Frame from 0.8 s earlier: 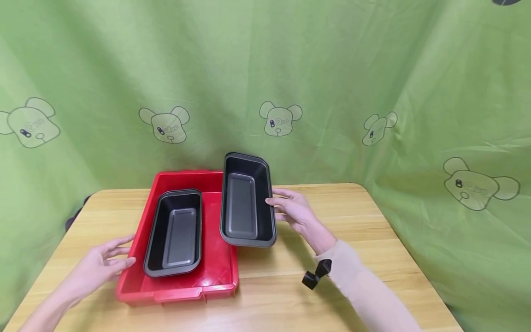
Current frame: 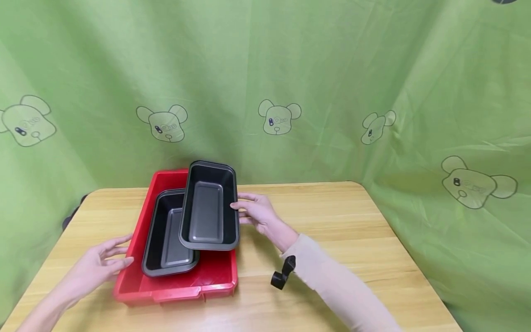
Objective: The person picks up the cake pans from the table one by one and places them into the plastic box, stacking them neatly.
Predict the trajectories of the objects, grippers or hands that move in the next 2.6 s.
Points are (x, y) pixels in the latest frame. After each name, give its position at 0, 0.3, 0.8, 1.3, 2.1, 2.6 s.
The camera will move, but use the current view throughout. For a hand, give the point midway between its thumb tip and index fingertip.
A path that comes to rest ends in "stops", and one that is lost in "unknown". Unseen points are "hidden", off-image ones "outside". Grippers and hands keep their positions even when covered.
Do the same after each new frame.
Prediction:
dark gray rectangular cake pan: (210, 206) (201, 208) (188, 214) (177, 221) (172, 227) (170, 230)
right hand: (245, 200) (237, 201) (225, 203) (215, 206) (208, 210) (209, 212)

